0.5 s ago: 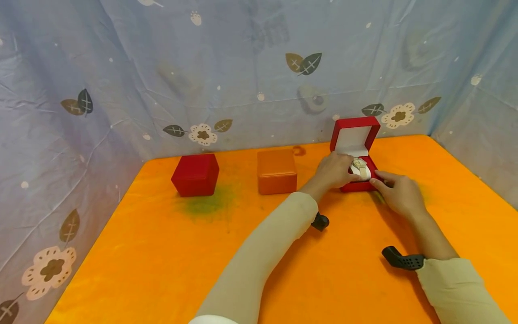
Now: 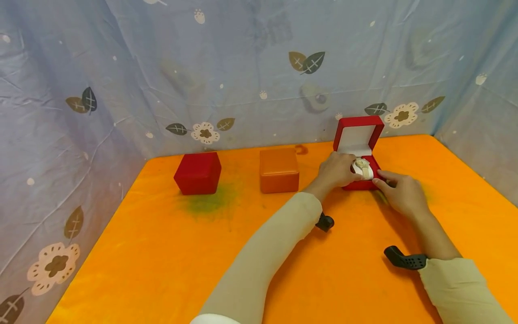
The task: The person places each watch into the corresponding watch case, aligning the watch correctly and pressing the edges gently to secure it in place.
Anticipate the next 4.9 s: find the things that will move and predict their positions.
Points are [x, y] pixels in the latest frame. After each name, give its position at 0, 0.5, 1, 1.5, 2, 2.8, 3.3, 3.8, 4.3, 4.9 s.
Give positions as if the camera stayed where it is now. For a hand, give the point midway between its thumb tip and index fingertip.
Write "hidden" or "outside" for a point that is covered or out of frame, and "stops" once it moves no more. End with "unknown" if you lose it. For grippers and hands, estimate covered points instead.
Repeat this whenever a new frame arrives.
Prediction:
left hand: [363, 171] [363, 172] [361, 172] [343, 142] [347, 122] [350, 119] [351, 124] [352, 136] [352, 143] [355, 151]

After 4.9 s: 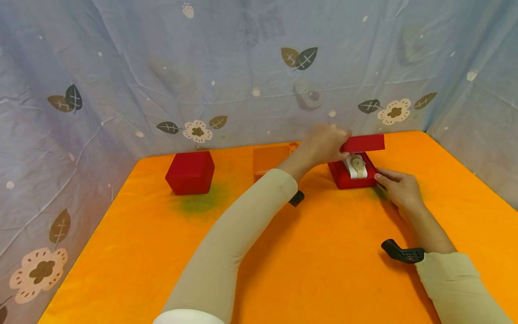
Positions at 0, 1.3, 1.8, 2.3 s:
left hand: [349, 149] [353, 166] [354, 166] unknown

